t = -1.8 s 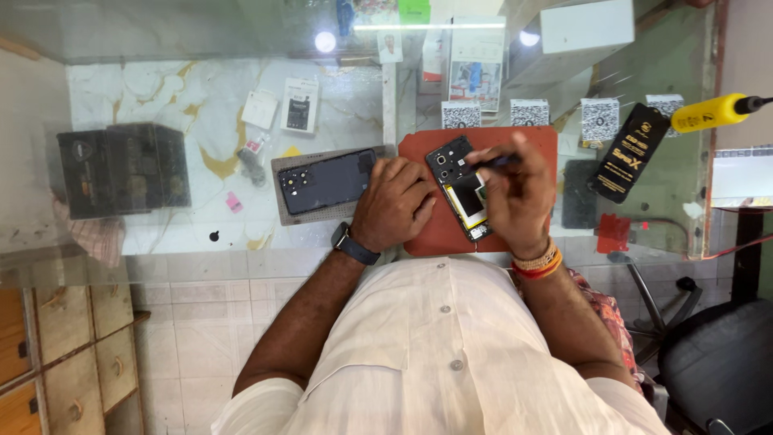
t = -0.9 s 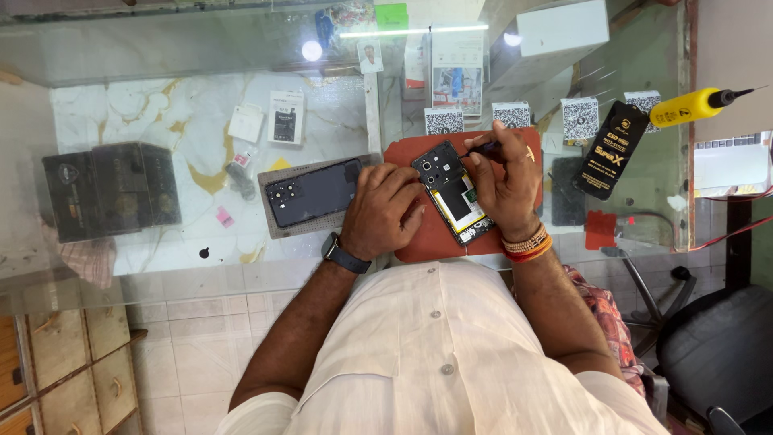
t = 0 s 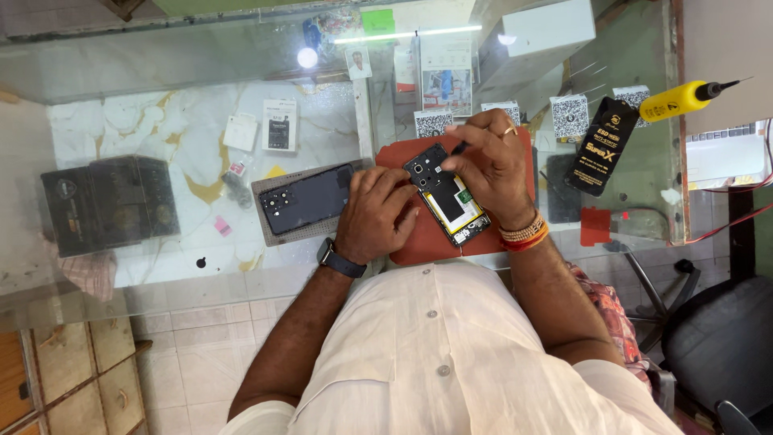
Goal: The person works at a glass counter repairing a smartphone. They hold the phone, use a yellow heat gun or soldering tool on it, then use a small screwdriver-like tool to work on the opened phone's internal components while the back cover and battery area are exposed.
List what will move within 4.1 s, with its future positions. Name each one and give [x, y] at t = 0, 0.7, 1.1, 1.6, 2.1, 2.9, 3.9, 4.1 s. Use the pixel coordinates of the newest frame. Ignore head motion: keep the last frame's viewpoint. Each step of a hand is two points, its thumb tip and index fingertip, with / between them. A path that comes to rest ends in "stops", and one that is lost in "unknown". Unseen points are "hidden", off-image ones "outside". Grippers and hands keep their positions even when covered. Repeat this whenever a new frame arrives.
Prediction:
left hand: [414, 210]/[413, 189] [414, 208]/[404, 201] [414, 204]/[407, 197] [422, 195]/[418, 189] [421, 196]/[422, 188] [408, 203]/[406, 199] [417, 204]/[416, 190] [437, 199]/[436, 173]
right hand: [455, 154]/[450, 127] [460, 148]/[448, 127] [458, 151]/[455, 118] [451, 151]/[450, 123] [448, 155]/[446, 127] [455, 157]/[450, 129] [464, 152]/[464, 116] [454, 158]/[467, 118]

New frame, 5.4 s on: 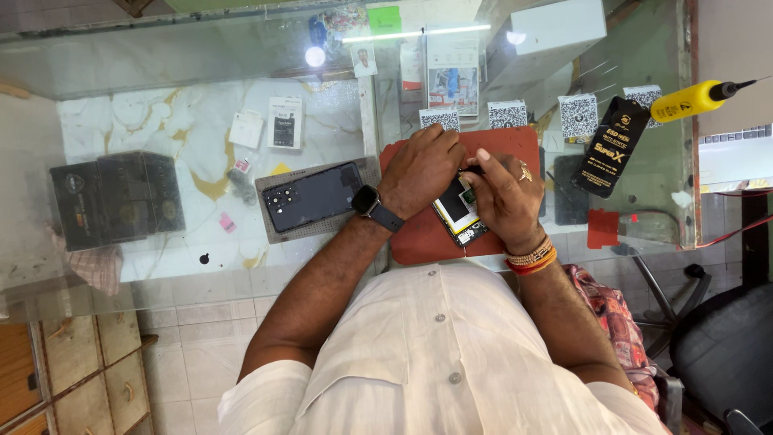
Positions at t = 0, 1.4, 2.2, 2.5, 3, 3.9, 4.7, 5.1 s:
small black screwdriver: [475, 170] [469, 165] [469, 165] [471, 164] [484, 164] [478, 174] [456, 182] [451, 178]
left hand: [456, 162]/[454, 161] [403, 199]/[404, 193] [438, 190]/[446, 177] [437, 190]/[447, 176] [432, 189]/[445, 174] [428, 210]/[426, 199] [439, 216]/[437, 201] [436, 213]/[433, 203]
right hand: [467, 171]/[482, 147] [478, 167]/[469, 138] [473, 168]/[468, 142] [478, 167]/[470, 137] [484, 166]/[493, 135] [475, 178]/[493, 147] [452, 182]/[460, 162] [449, 172]/[447, 161]

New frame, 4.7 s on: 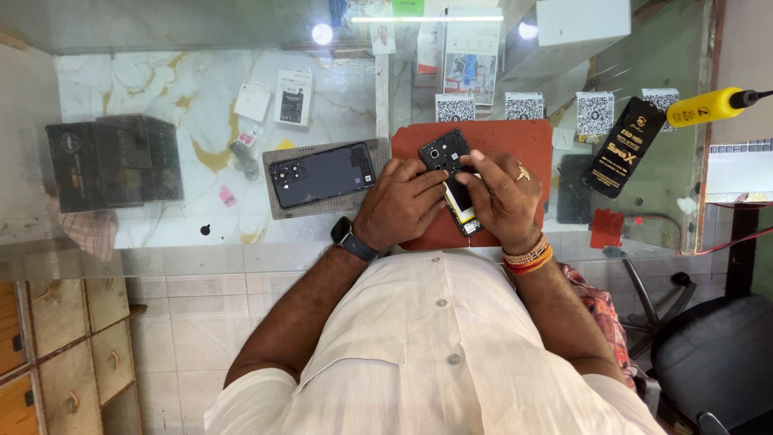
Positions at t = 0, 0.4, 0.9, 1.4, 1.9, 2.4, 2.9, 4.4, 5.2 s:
right hand: [463, 169]/[474, 149] [461, 159]/[461, 146] [467, 157]/[465, 140] [455, 162]/[453, 148] [468, 156]/[454, 140] [468, 157]/[454, 139] [455, 166]/[461, 140] [481, 164]/[497, 136] [476, 168]/[473, 151]

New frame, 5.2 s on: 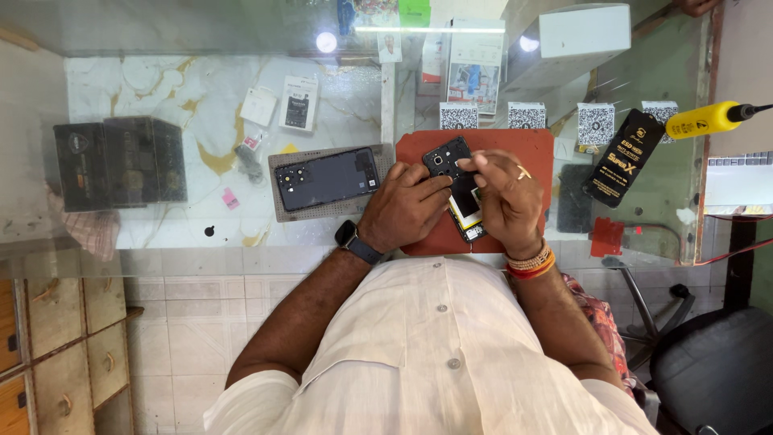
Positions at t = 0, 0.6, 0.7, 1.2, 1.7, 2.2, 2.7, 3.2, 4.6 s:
opened black smartphone: [460, 188] [462, 188] [465, 189] [468, 190] [464, 188] [463, 188] [468, 190] [461, 186] [467, 154]
small black screwdriver: [471, 174] [495, 165] [504, 165] [522, 169] [532, 162] [540, 164] [541, 175] hidden [519, 207]
left hand: [448, 206]/[449, 192] [450, 202]/[449, 190] [453, 187]/[450, 183] [451, 180]/[452, 177] [459, 178]/[456, 176] [459, 180]/[458, 178] [455, 183]/[453, 180] [413, 170]/[413, 167] [450, 222]/[451, 212]
right hand: [478, 174]/[475, 158] [495, 167]/[511, 137] [506, 167]/[525, 138] [523, 169]/[548, 143] [537, 158]/[562, 136] [543, 162]/[568, 140] [544, 177]/[570, 151] [448, 222]/[496, 160] [511, 207]/[547, 181]

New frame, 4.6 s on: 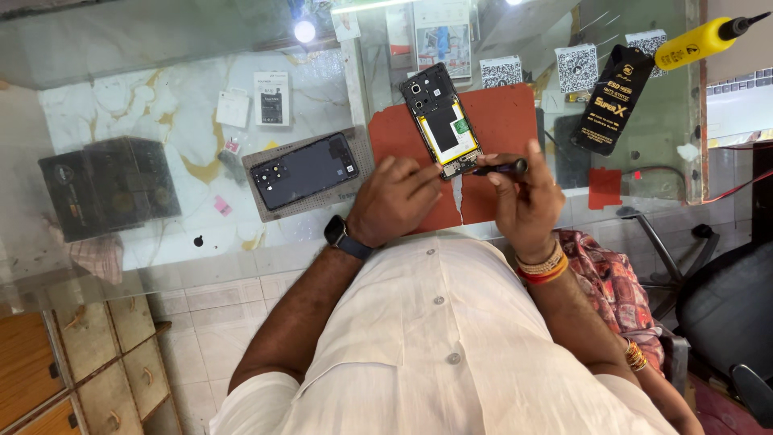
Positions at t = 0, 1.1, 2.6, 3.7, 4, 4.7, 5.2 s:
small black screwdriver: [501, 168] [471, 164] stops
left hand: [436, 195]/[435, 185] [427, 176]/[420, 170] [438, 162]/[443, 146] [378, 152]/[403, 124] [376, 215]/[361, 204] [432, 151]/[430, 148] [435, 145]/[436, 143]
right hand: [495, 169]/[526, 136] [476, 164]/[470, 147] [461, 172]/[467, 164] [464, 171]/[471, 165] stops

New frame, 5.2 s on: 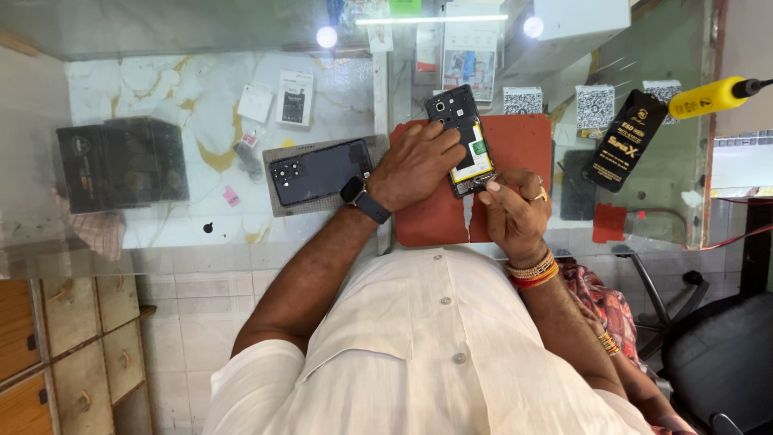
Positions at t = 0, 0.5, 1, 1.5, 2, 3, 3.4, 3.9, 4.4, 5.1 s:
small black screwdriver: [486, 187] [487, 188] [487, 188] [486, 190] [488, 185] [488, 183] [493, 180] [487, 180] [511, 179] [526, 184]
left hand: [452, 162]/[453, 161] [453, 174]/[461, 157] [451, 169]/[468, 161] [436, 152]/[453, 141] [357, 178]/[364, 161] [451, 207]/[465, 186] [448, 212]/[465, 187] [446, 211]/[465, 186] [462, 210]/[459, 195] [418, 183]/[426, 177]
right hand: [481, 189]/[491, 182] [481, 189]/[492, 183] [480, 190]/[492, 182] [479, 191]/[491, 185] [495, 181]/[491, 170] [501, 177]/[497, 160] [487, 188]/[498, 158] [493, 181]/[494, 156] [512, 182]/[538, 156] [517, 186]/[553, 160]

